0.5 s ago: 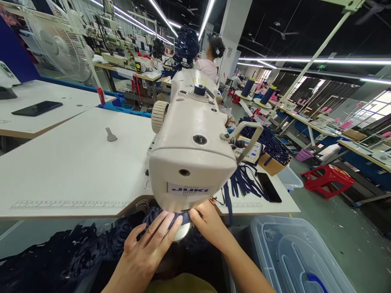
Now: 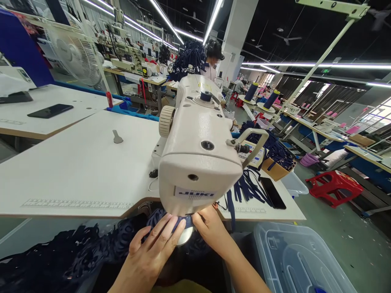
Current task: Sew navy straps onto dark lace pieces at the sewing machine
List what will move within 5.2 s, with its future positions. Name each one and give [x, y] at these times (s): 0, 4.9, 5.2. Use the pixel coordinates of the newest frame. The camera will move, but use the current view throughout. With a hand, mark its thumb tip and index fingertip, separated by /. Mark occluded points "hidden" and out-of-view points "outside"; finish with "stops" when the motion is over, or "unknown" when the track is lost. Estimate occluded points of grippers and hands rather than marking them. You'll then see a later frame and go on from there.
dark navy lace piece: [194, 243] [172, 254] [182, 270]
navy strap: [187, 221] hidden [182, 253]
right hand: [194, 211]/[185, 218] [170, 278]/[175, 272] [183, 254]/[180, 259]

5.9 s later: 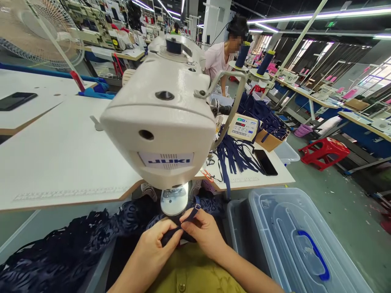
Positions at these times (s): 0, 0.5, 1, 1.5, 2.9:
dark navy lace piece: [165, 224] [164, 227] [167, 226] [165, 221] [190, 211]
navy strap: [189, 216] [189, 217] [201, 227] [201, 220] [182, 194]
left hand: [182, 232]/[180, 237] [181, 231]/[180, 232] [176, 239]/[180, 231] [180, 231]/[182, 228] [178, 213]/[183, 197]
right hand: [182, 225]/[181, 222] [185, 221]/[181, 222] [182, 234]/[185, 236] [183, 223]/[185, 222] unknown

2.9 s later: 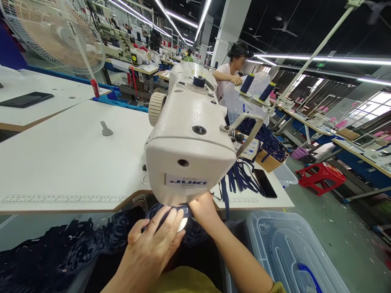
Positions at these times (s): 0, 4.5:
dark navy lace piece: [191, 232] [176, 246]
navy strap: [183, 211] [184, 231]
left hand: [177, 232]/[184, 214] [174, 242]/[168, 235]

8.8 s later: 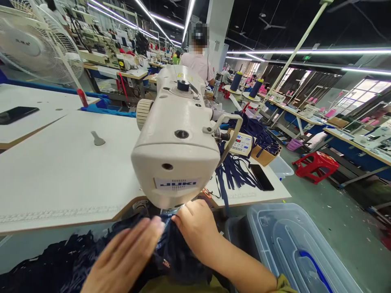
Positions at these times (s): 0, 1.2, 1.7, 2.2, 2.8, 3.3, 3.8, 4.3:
dark navy lace piece: [173, 248] [183, 240] [186, 239] [185, 238] [189, 242] [190, 247] [189, 244] [189, 243]
right hand: [174, 217]/[180, 224] [190, 209]/[189, 209] [207, 191]/[206, 193] [209, 204]/[207, 200] [190, 217]/[192, 215] stops

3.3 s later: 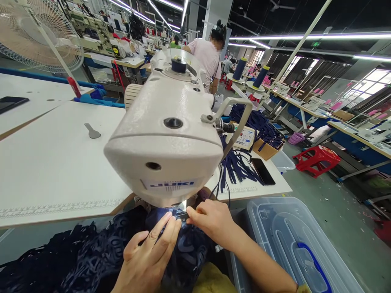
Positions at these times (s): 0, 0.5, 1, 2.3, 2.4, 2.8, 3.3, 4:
dark navy lace piece: [189, 243] [188, 240] [188, 240] [187, 239] [187, 239] [187, 237] [186, 237] [187, 233]
left hand: [160, 246]/[180, 229] [162, 241]/[181, 222] [162, 238]/[183, 220] [167, 230]/[181, 209] [168, 230]/[181, 209] [167, 230]/[181, 208] [167, 231]/[179, 210] [168, 233]/[182, 210]
right hand: [189, 218]/[188, 209] [191, 215]/[190, 210] [191, 216]/[190, 211] [191, 212]/[188, 205] [191, 212]/[188, 205] [189, 210]/[189, 204] [189, 211]/[189, 206] [208, 187]/[203, 183]

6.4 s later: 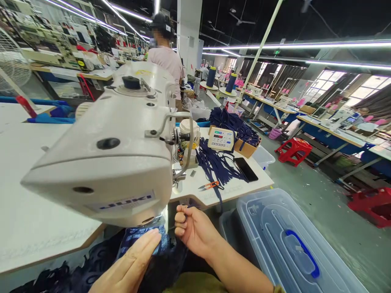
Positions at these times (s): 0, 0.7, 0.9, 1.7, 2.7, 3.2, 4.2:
dark navy lace piece: [160, 252] [157, 251] [158, 256] [160, 258] [158, 245] [158, 245] [166, 242]
navy strap: [177, 221] [175, 211] [199, 195] [178, 213] [175, 208] [175, 208] hidden
left hand: [143, 262]/[160, 238] [142, 269]/[158, 245] [141, 266]/[153, 240] [142, 270]/[158, 245] [143, 272]/[163, 250] [140, 271]/[163, 246] [161, 245]/[167, 228]
right hand: [182, 212]/[180, 210] [176, 207]/[170, 209] [206, 184]/[199, 187] [163, 224]/[167, 222] [166, 218]/[166, 217] [164, 219]/[163, 214] [164, 205]/[158, 211]

